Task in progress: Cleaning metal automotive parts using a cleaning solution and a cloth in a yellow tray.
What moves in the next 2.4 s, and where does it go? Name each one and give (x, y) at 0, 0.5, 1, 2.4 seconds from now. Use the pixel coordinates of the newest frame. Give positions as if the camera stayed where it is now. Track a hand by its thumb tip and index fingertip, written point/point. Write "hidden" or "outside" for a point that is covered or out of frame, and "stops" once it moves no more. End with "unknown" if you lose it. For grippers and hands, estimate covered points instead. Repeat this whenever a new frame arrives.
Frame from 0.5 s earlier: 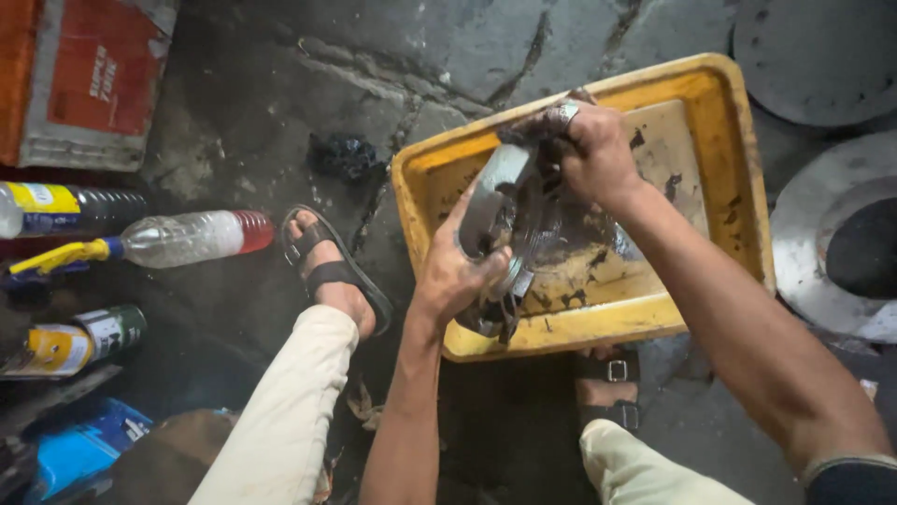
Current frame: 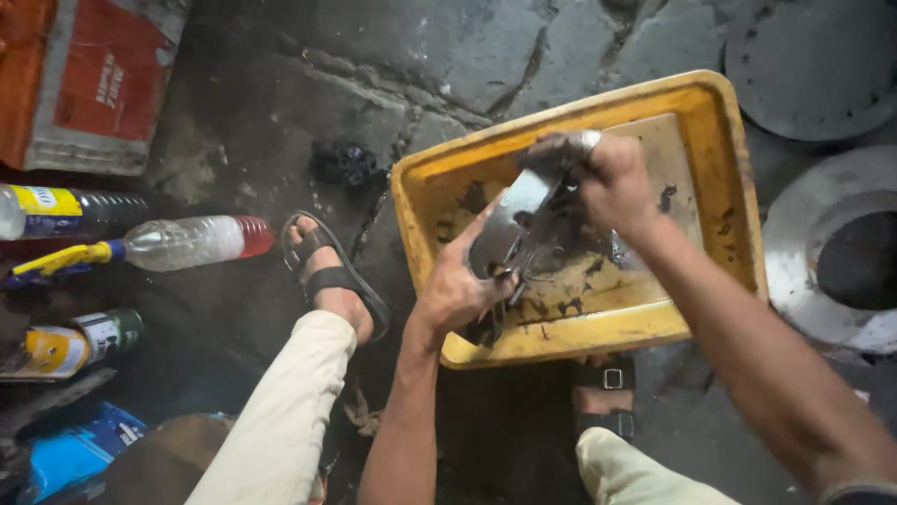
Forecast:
dark metal clutch cover ring: (513, 241) (522, 235) (540, 227) (509, 218)
dirty dark cleaning cloth: (563, 153) (591, 167) (597, 147) (646, 208)
left hand: (513, 283)/(501, 200) (508, 292)/(501, 205) (528, 277)/(517, 195) (489, 232)/(476, 208)
right hand: (549, 181)/(526, 168) (582, 184)/(556, 162) (600, 158)/(580, 139) (675, 175)/(652, 212)

